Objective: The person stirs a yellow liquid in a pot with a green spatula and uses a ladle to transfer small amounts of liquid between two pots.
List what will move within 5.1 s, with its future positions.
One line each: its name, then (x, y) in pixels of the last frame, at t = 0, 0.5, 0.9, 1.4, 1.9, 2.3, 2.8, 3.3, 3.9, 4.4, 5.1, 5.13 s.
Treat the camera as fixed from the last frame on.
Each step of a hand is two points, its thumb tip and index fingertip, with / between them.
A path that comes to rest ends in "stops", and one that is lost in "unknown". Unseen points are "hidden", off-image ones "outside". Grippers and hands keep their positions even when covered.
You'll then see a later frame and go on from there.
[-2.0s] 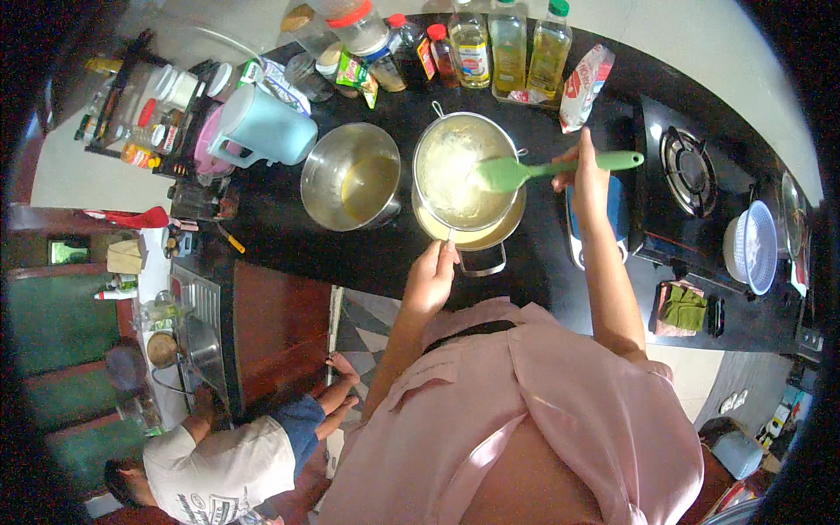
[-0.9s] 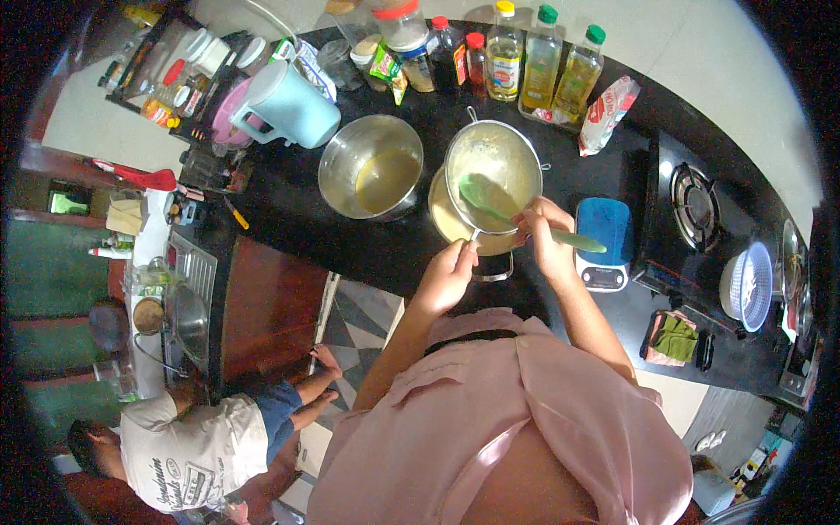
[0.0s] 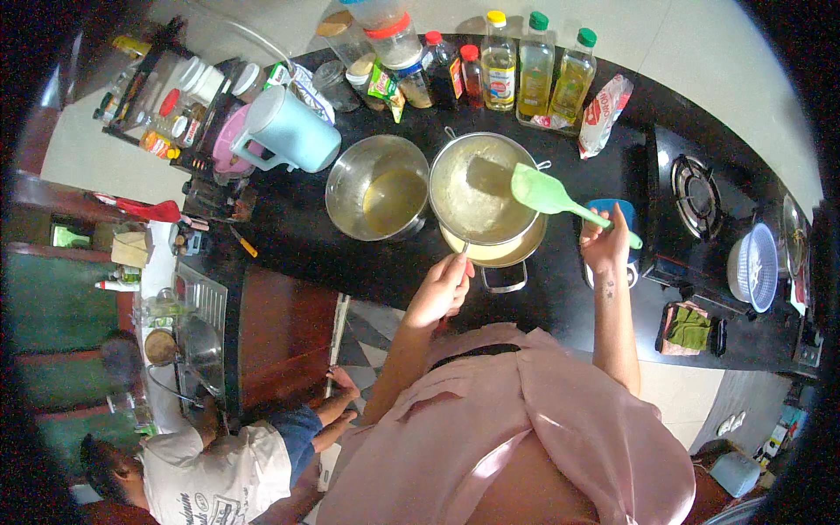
metal mesh strainer with red handle: (484, 188) (472, 178) (483, 173) (487, 165) (461, 155) (359, 167) (390, 186) (385, 192) (389, 188) (380, 191) stops
green silicone spatula: (572, 206) (577, 209) (556, 208) (551, 201) (540, 182) (451, 181) (453, 217) (497, 218) (525, 152) (492, 228) (534, 161) (536, 164)
left hand: (461, 257)/(467, 276) (442, 249)/(454, 270) (445, 251)/(455, 273) (438, 248)/(447, 273) (412, 246)/(422, 271) (347, 230)/(363, 244) (369, 239)/(382, 257) (363, 239)/(380, 264) (351, 240)/(343, 238) (441, 268)/(435, 262) (489, 273)/(497, 269) (490, 274)/(497, 268)
right hand: (618, 204)/(605, 214) (620, 198)/(601, 207) (591, 193)/(570, 204) (589, 188)/(570, 197) (579, 164)/(558, 176) (476, 148)/(459, 168) (464, 188)/(454, 211) (557, 186)/(530, 204) (524, 135)/(527, 138) (487, 235)/(490, 231) (520, 149)/(530, 152) (522, 151)/(533, 155)

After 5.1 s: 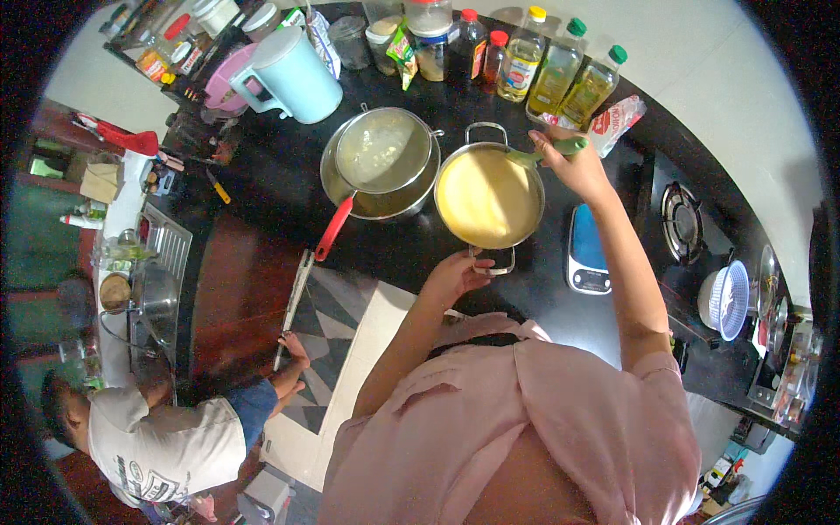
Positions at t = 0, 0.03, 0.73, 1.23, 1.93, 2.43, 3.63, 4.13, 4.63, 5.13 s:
green silicone spatula: (545, 154) (546, 156) (549, 155) (471, 157) (543, 159) (542, 233) (501, 198) (504, 230) (503, 180) (545, 197)
left hand: (473, 256)/(481, 253) (474, 256)/(481, 252) (469, 251)/(481, 251) (454, 245)/(467, 250) (449, 240)/(462, 246) (450, 242)/(461, 247) (438, 233)/(445, 247) (432, 227)/(439, 240) stops
right hand: (535, 139)/(542, 144) (537, 141)/(545, 148) (554, 132)/(552, 141) (464, 156)/(469, 153) (534, 152)/(546, 154) (535, 208)/(541, 216) (485, 205)/(493, 204) (496, 230)/(503, 229) (498, 180)/(499, 177) (537, 184)/(546, 193)

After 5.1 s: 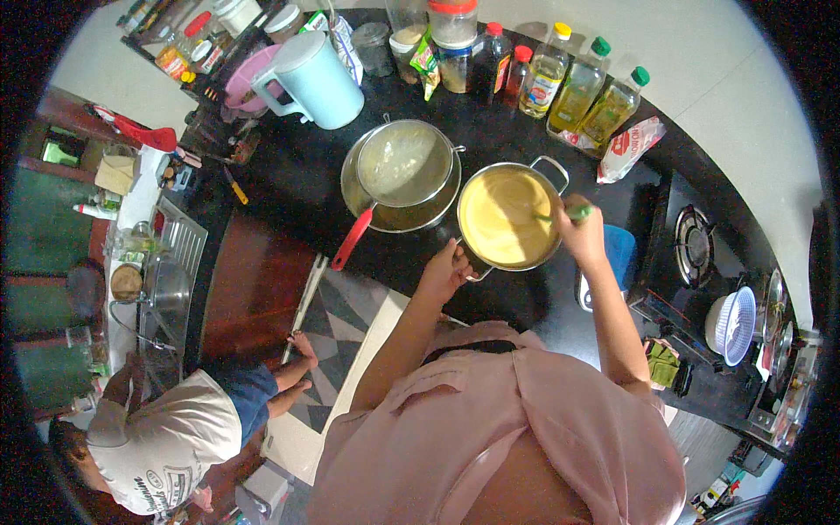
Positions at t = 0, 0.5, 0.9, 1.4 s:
green silicone spatula: (562, 217) (512, 262) (534, 217) (523, 249)
right hand: (555, 203)/(563, 213) (508, 261)/(512, 256) (531, 212)/(536, 214) (518, 244)/(520, 248)

